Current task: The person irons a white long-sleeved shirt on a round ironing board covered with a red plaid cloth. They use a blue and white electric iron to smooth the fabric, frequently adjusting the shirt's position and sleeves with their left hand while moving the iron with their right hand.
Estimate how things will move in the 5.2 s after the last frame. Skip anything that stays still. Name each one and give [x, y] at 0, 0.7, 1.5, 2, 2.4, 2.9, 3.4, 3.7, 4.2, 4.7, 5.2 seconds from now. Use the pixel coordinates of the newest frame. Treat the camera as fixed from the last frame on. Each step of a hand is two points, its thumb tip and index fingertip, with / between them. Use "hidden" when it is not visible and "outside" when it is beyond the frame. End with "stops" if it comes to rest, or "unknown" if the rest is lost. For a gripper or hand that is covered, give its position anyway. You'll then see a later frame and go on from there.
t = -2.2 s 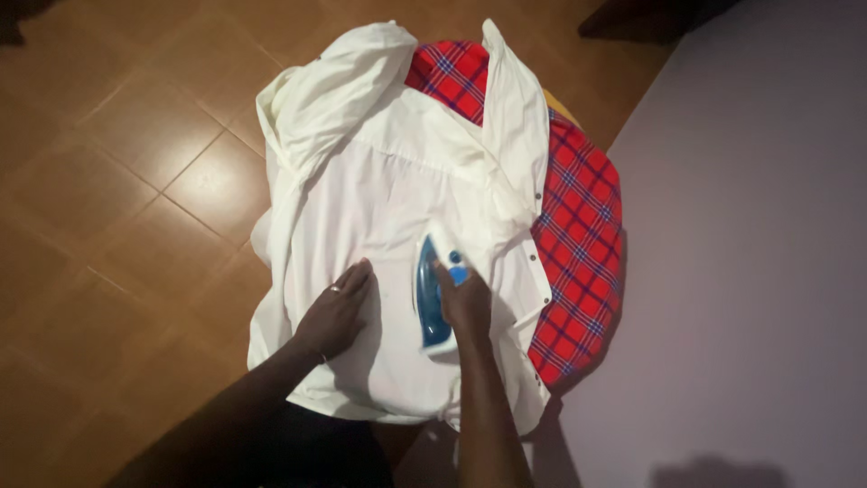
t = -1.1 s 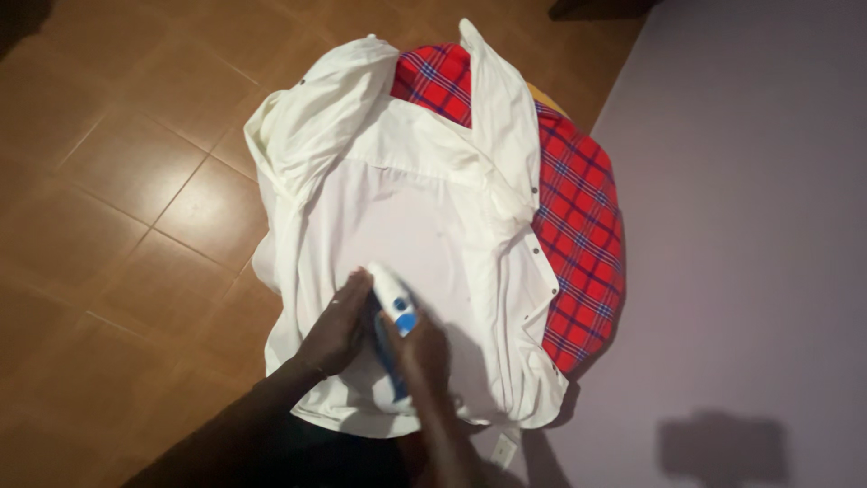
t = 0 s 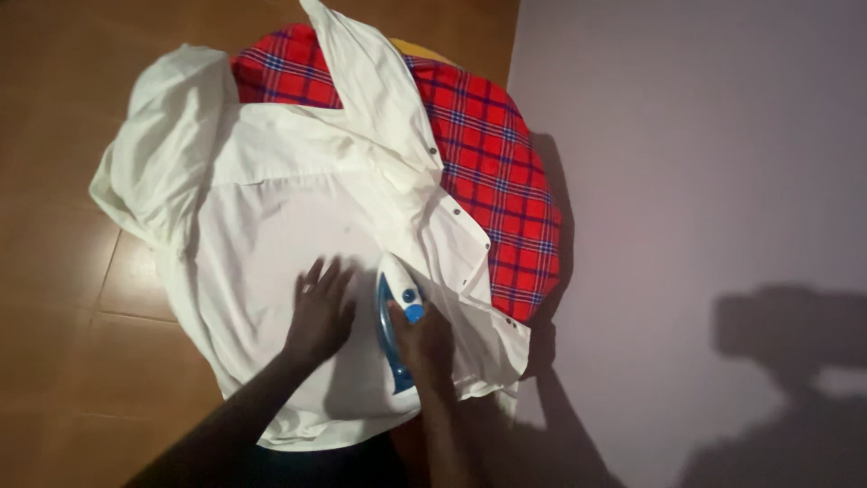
blue and white electric iron: [402, 320] [398, 363] [431, 323] [422, 312] [412, 324] [436, 367] [430, 319] [420, 294] [365, 283] [318, 218] [296, 213]
white long-sleeved shirt: [309, 244] [295, 267] [306, 274] [300, 283] [294, 291] stops
left hand: [351, 304]/[347, 270] [445, 260]/[447, 254] [415, 243]/[404, 177] [360, 196]/[367, 188] [347, 355]/[344, 313] [364, 358]/[344, 312] [362, 371]/[343, 319] [369, 371]/[349, 323] [378, 360]/[347, 320] [386, 346]/[350, 312] [391, 345]/[353, 314]
right hand: [391, 305]/[416, 312] [390, 360]/[410, 352] [425, 312]/[450, 308] [413, 301]/[434, 297] [401, 310]/[424, 305] [432, 338]/[444, 353] [430, 298]/[449, 289] [406, 281]/[441, 267] [348, 289]/[367, 267] [288, 218]/[322, 213] [263, 210]/[301, 211]

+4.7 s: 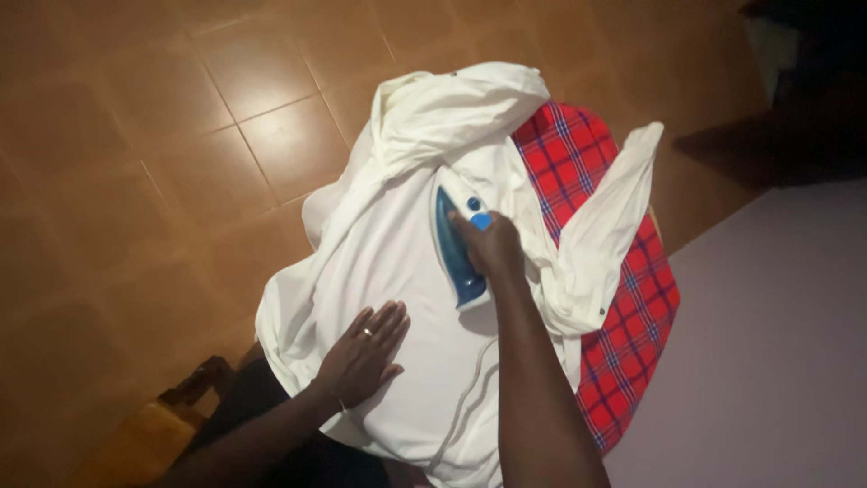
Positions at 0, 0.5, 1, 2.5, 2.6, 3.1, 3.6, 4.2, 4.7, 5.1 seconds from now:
blue and white electric iron: [465, 237] [458, 220] [427, 236] [484, 255] [500, 277] [489, 258] [423, 370] [498, 375] [461, 370] [499, 392]
white long-sleeved shirt: [427, 271] [427, 271] [419, 279] [448, 272] stops
left hand: [400, 371]/[404, 318] [404, 374]/[404, 322] [357, 298]/[350, 269] [421, 314]/[411, 265] [422, 314]/[412, 265] [419, 305]/[407, 257] [397, 297]/[397, 262] [407, 303]/[414, 261] [401, 299]/[413, 256] [400, 304]/[413, 259]
right hand: [451, 217]/[468, 236] [445, 196]/[460, 221] [426, 200]/[439, 223] [476, 233]/[501, 242] [492, 252]/[509, 264] [478, 237]/[500, 242] [412, 381]/[439, 368] [495, 358]/[513, 354] [457, 352]/[477, 353] [526, 359]/[531, 383]

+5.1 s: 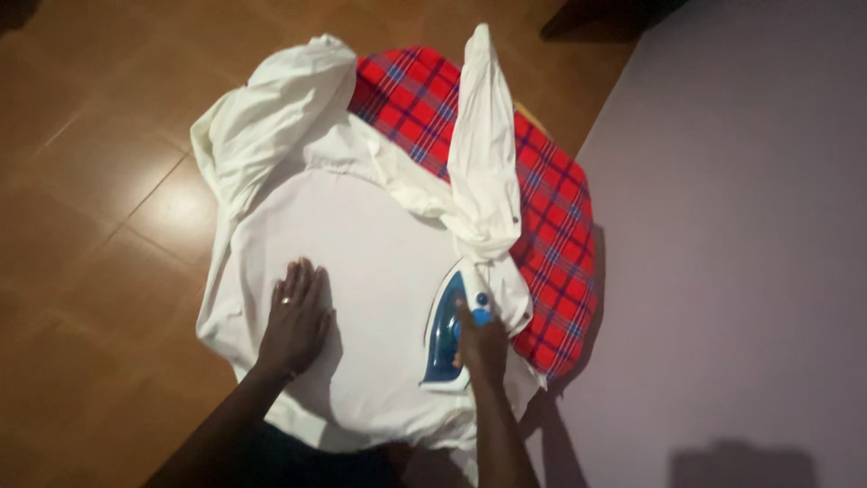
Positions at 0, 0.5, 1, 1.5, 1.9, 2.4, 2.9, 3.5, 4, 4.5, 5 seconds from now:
blue and white electric iron: [457, 328] [392, 316] [359, 312] [447, 303] [441, 358] [444, 357] [447, 350] [515, 342] [491, 340] [415, 345] [365, 354]
white long-sleeved shirt: [366, 251] [366, 251] [356, 246] [364, 255] [367, 259] [360, 254] [361, 265] [375, 279] [375, 284] [368, 282] [338, 288]
left hand: [331, 311]/[317, 267] [325, 315]/[310, 273] [297, 345]/[304, 328] [335, 406]/[352, 364] [346, 401]/[346, 392] [331, 389]/[338, 380] [329, 428]/[331, 410] [449, 409]/[442, 396] [451, 437]/[458, 416] [330, 301]/[316, 315] [264, 313]/[244, 310]
right hand: [459, 289]/[482, 305] [381, 291]/[393, 312] [344, 297]/[377, 303] [449, 280]/[459, 302] [444, 337]/[447, 354] [443, 338]/[445, 359] [438, 334]/[448, 344] [509, 330]/[517, 330] [476, 333]/[488, 331] [433, 308]/[420, 350] [373, 328]/[371, 348]

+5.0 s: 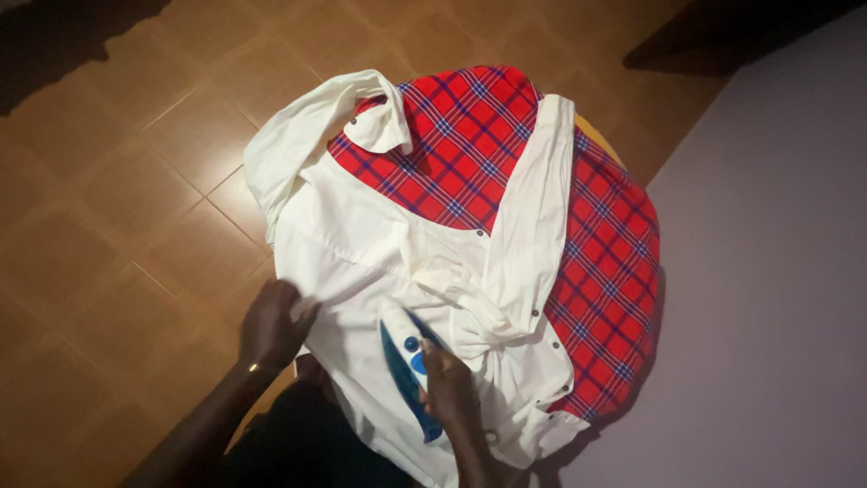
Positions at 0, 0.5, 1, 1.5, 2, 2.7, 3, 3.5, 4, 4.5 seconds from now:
blue and white electric iron: [413, 366] [419, 376] [404, 298] [404, 279] [399, 291] [418, 240] [388, 257] [394, 271] [424, 245] [396, 274]
white long-sleeved shirt: [393, 291] [387, 281] [374, 270] [364, 268] [374, 275] [377, 272] [369, 280] [366, 274] [378, 266] [370, 275]
left hand: [322, 306]/[304, 299] [406, 238]/[421, 216] [419, 212]/[422, 191] [346, 191]/[348, 178] [439, 226]/[442, 216] [354, 204]/[351, 187] [363, 198]/[359, 194] [365, 193]/[356, 185] [363, 195]/[353, 183] [362, 199]/[356, 190]
right hand: [426, 343]/[418, 360] [436, 357]/[422, 372] [403, 276]/[416, 292] [406, 248]/[411, 268] [400, 265]/[405, 284] [420, 214]/[425, 242] [386, 234]/[396, 259] [389, 247]/[402, 267] [429, 222]/[432, 252] [391, 254]/[401, 275]

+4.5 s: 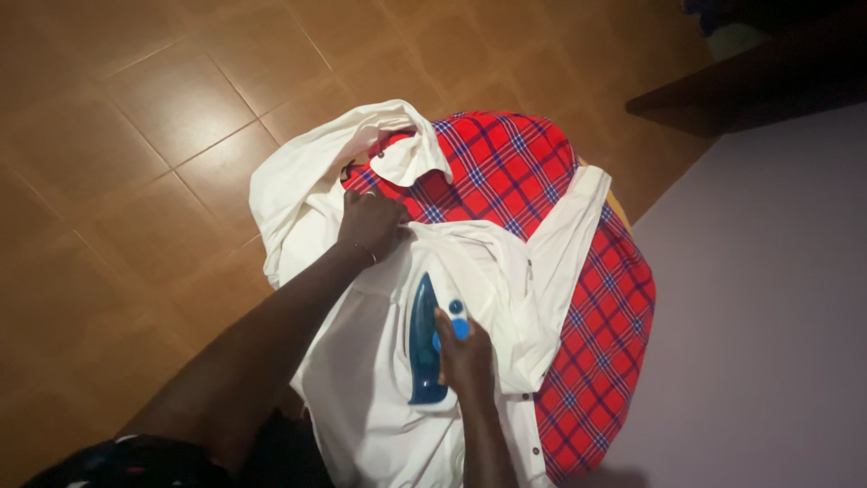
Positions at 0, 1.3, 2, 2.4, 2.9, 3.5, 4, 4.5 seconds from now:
blue and white electric iron: [436, 333] [382, 264] [436, 291] [453, 290] [484, 318] [602, 460] [624, 362] [634, 363]
white long-sleeved shirt: [400, 319] [411, 327] [406, 318] [412, 320] [426, 325] [455, 325] [506, 341] [492, 337]
left hand: [410, 237]/[405, 225] [316, 277]/[299, 292] [323, 309]/[295, 314] [318, 309]/[289, 306] [396, 269]/[393, 243] [436, 245]/[430, 226] [461, 288]/[457, 272] [484, 347]/[473, 333]
right hand: [437, 312]/[439, 334] [365, 249]/[384, 258] [426, 273]/[440, 291] [445, 262]/[455, 289] [479, 287]/[472, 318] [587, 440]/[577, 430] [588, 361]/[595, 365] [498, 363]/[528, 341]

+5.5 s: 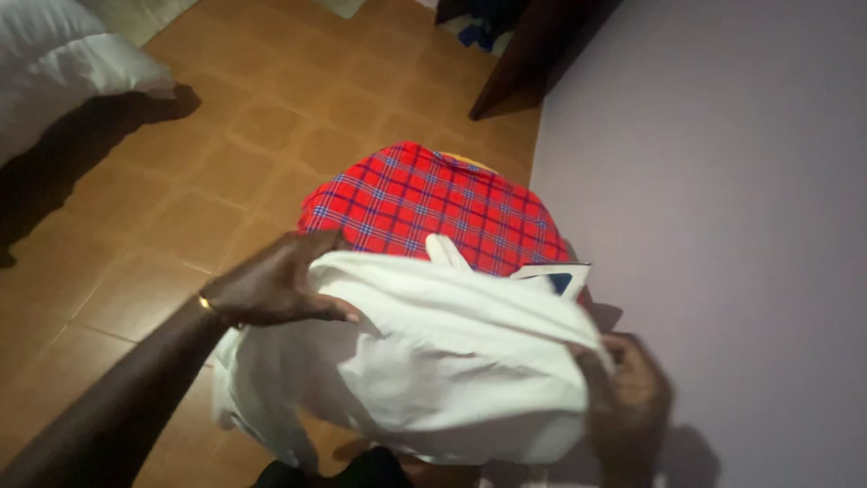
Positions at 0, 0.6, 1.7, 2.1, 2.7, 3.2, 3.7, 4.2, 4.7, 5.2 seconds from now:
blue and white electric iron: [558, 282] [558, 282] [558, 282] [522, 340] [417, 385] [341, 431] [262, 409] [249, 339] [264, 328] [263, 335]
white long-sleeved shirt: [427, 352] [421, 302] [394, 345] [386, 350] [375, 365] [371, 365] [347, 364] [354, 358] [344, 360] [356, 362]
left hand: [350, 316]/[354, 266] [377, 245]/[378, 197] outside/[376, 485] [291, 390]/[258, 376] [240, 414]/[227, 394] [279, 442]/[289, 438] [270, 403]/[259, 377] [298, 319]/[286, 306] [259, 359]/[256, 354] [246, 389]/[241, 385]
right hand: [579, 350]/[585, 347] [520, 230]/[541, 217] [475, 451]/[475, 456] [521, 380]/[548, 372] [471, 398]/[478, 396] [383, 413]/[383, 428] [342, 414]/[347, 426] [354, 350]/[353, 365] [327, 319]/[339, 338] [330, 320]/[335, 332]

